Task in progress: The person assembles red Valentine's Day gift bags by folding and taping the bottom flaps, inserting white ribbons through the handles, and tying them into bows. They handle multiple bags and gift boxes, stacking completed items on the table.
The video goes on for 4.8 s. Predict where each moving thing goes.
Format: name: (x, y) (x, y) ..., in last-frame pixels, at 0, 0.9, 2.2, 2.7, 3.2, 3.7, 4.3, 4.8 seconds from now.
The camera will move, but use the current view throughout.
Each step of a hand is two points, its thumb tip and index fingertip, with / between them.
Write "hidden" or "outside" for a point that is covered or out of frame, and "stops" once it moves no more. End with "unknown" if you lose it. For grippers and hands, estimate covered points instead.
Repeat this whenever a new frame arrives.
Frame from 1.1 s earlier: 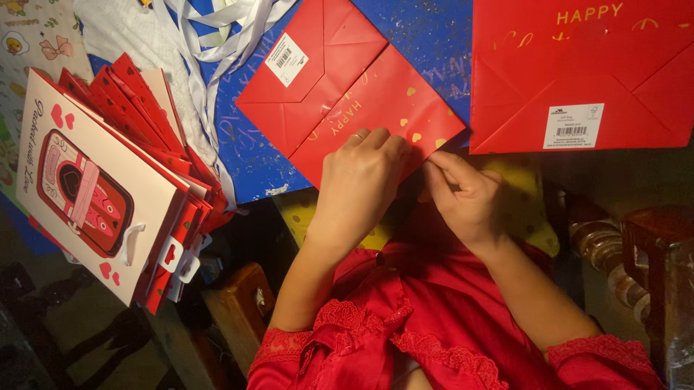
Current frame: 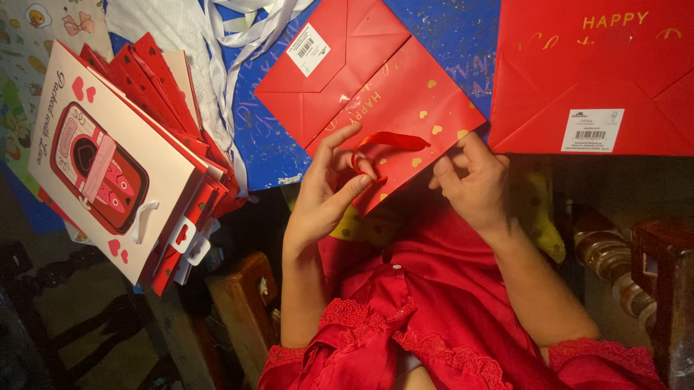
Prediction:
red Valentine's gift bag with gold hearts: (369, 100) (374, 97) (367, 94) (360, 92) (363, 95) (363, 109) (340, 147) (322, 167)
red satin ribbon: (388, 141) (406, 152) (424, 161) (412, 155) (410, 162) (396, 170) (363, 178) (333, 212)
left hand: (371, 180)/(358, 127) (378, 157)/(375, 119) (405, 195)/(404, 154) (388, 181)/(375, 155) (375, 193)/(374, 185) (347, 203)/(345, 195) (316, 215)/(307, 208) (305, 243)/(292, 228)
right hand: (437, 153)/(440, 142) (468, 175)/(472, 171) (512, 167)/(516, 164) (474, 198)/(485, 186) (402, 202)/(406, 198) (412, 207)/(412, 198) (389, 293)/(399, 255) (409, 235)/(419, 206)

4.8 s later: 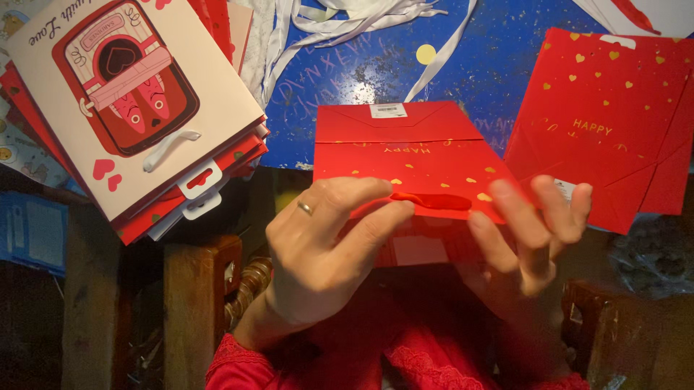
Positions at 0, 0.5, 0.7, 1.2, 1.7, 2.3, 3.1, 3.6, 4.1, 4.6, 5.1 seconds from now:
red Valentine's gift bag with gold hearts: (410, 168) (421, 163) (384, 127) (385, 141) (385, 137) (386, 140) (378, 133) (371, 134) stops
red satin ribbon: hidden outside outside outside outside (607, 104) (434, 224) (415, 222) (410, 230) (427, 182) (409, 168)
left hand: (384, 225)/(399, 205) (386, 386)/(373, 380) (433, 194)/(440, 190) (436, 162)/(433, 146) (432, 162)/(432, 144) (468, 166)/(434, 139) (443, 182)/(426, 140) (414, 180)/(414, 169) (411, 184)/(411, 169) (413, 180)/(410, 174) (387, 162)/(388, 158)
right hand: (441, 247)/(480, 219) (514, 201)/(527, 181) (477, 174)/(484, 156) (512, 75)/(509, 58) outside outside (475, 171)/(463, 177) (440, 173)/(439, 165) (430, 178)/(431, 169) (437, 175)/(431, 173) (432, 177)/(439, 169)

